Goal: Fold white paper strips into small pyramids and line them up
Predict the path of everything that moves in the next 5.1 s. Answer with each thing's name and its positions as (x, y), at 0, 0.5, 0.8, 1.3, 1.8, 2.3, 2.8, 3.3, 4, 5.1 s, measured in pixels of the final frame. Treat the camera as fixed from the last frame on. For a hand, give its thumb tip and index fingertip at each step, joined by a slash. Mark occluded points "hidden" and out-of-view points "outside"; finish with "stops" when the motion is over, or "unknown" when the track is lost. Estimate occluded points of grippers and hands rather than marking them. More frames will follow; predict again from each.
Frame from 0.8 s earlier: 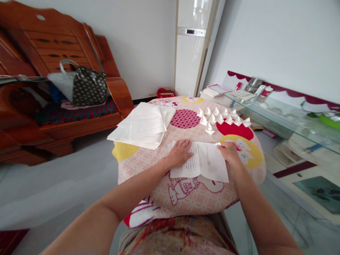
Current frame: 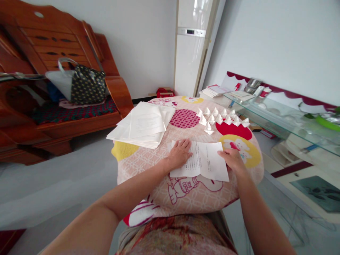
white paper half-sheet with sparse print: (214, 161) (214, 162) (215, 162) (214, 160) (215, 161) (217, 161) (219, 162) (222, 162) (223, 163) (195, 145)
white paper half-sheet with dense print: (186, 160) (186, 160) (186, 160) (187, 160) (187, 160) (187, 160) (187, 160) (187, 159) (178, 152) (145, 127)
left hand: (191, 153)/(191, 144) (192, 157)/(192, 146) (192, 157)/(191, 147) (193, 159)/(192, 147) (192, 158)/(192, 147) (192, 158)/(192, 147) (192, 158)/(192, 147) (192, 157)/(191, 146) (170, 135)/(173, 124) (189, 153)/(193, 156)
right hand: (218, 152)/(222, 159) (221, 154)/(225, 161) (222, 155)/(225, 163) (223, 162)/(226, 170) (224, 170)/(222, 164) (227, 171)/(224, 165) (228, 172)/(227, 167) (232, 173)/(231, 167) (231, 173)/(230, 169) (208, 149)/(208, 147)

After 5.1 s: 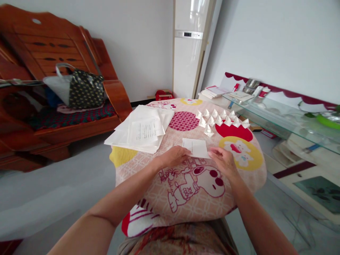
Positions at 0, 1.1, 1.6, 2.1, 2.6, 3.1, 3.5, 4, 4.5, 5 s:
left hand: (189, 156)/(193, 159) (181, 150)/(180, 140) (181, 149)/(179, 139) (180, 149)/(179, 138) (180, 148)/(179, 138) (180, 148)/(178, 137) (180, 148)/(178, 137) (180, 148)/(178, 137) (180, 148)/(179, 137) (180, 148)/(187, 141)
right hand: (208, 152)/(209, 150) (203, 151)/(202, 150) stops

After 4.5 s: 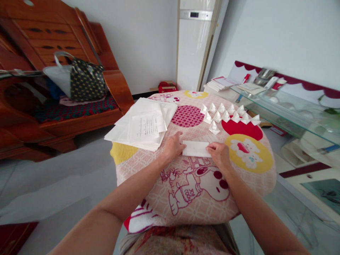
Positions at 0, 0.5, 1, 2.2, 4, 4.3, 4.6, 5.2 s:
white paper half-sheet with sparse print: (196, 149) (196, 149) (199, 149) (198, 148) (196, 148) (196, 149) (196, 148) (196, 131)
left hand: (182, 146)/(182, 134) (183, 145)/(190, 138) (194, 151)/(199, 149) (196, 160)/(199, 153) unknown
right hand: (208, 147)/(206, 150) (208, 148)/(205, 150) (208, 147)/(206, 149) (202, 159)/(197, 160) (206, 159)/(197, 157) (207, 159)/(197, 157) (206, 158)/(199, 158) (213, 133)/(210, 132)

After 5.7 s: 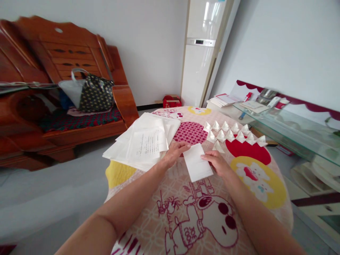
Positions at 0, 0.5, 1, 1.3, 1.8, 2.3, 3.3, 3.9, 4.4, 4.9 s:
white paper half-sheet with sparse print: (197, 162) (194, 172) (191, 170) (190, 167) (194, 166) (195, 163) (197, 162) (196, 157) stops
left hand: (193, 147)/(193, 150) (193, 155)/(191, 159) (190, 154)/(189, 156) (189, 152)/(188, 154) (182, 147)/(182, 149) (186, 152)/(187, 144) (194, 174)/(197, 171) (189, 158)/(190, 156) (187, 157)/(187, 148) (187, 156)/(187, 147)
right hand: (199, 157)/(202, 161) (195, 160)/(197, 164) (200, 163)/(201, 168) (201, 162)/(202, 167) (201, 162)/(204, 168) (202, 160)/(202, 160) (207, 164)/(201, 162) (204, 161)/(206, 167) (203, 158)/(205, 165) (202, 157)/(203, 162)

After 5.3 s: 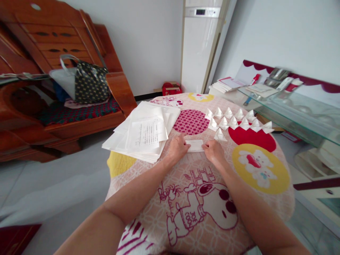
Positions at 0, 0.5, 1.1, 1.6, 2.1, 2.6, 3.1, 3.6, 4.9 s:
left hand: (188, 145)/(186, 135) (187, 145)/(185, 136) (188, 145)/(185, 136) (189, 145)/(197, 144) (192, 151)/(199, 151) (192, 151)/(200, 148) (192, 150)/(198, 148) (193, 150)/(197, 146) (189, 143)/(193, 135)
right hand: (203, 146)/(204, 149) (204, 145)/(204, 149) (203, 145)/(204, 149) (203, 145)/(204, 149) (204, 144)/(202, 145) (198, 151)/(198, 151) (208, 151)/(206, 152) (201, 149)/(203, 150) (204, 148)/(207, 152)

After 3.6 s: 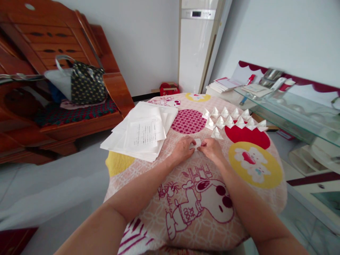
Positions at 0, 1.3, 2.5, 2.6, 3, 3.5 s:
white paper half-sheet with sparse print: (196, 143) (193, 142) (199, 143) (199, 141) (198, 150) (196, 151)
left hand: (191, 148)/(195, 145) (187, 142)/(190, 134) (193, 147)/(198, 147) (191, 147)/(195, 149) (185, 154)/(189, 159) (188, 157)/(192, 161)
right hand: (198, 147)/(200, 149) (201, 146)/(204, 150) (202, 142)/(205, 147) (204, 143)/(205, 146) (209, 155)/(211, 160) (203, 152)/(202, 156)

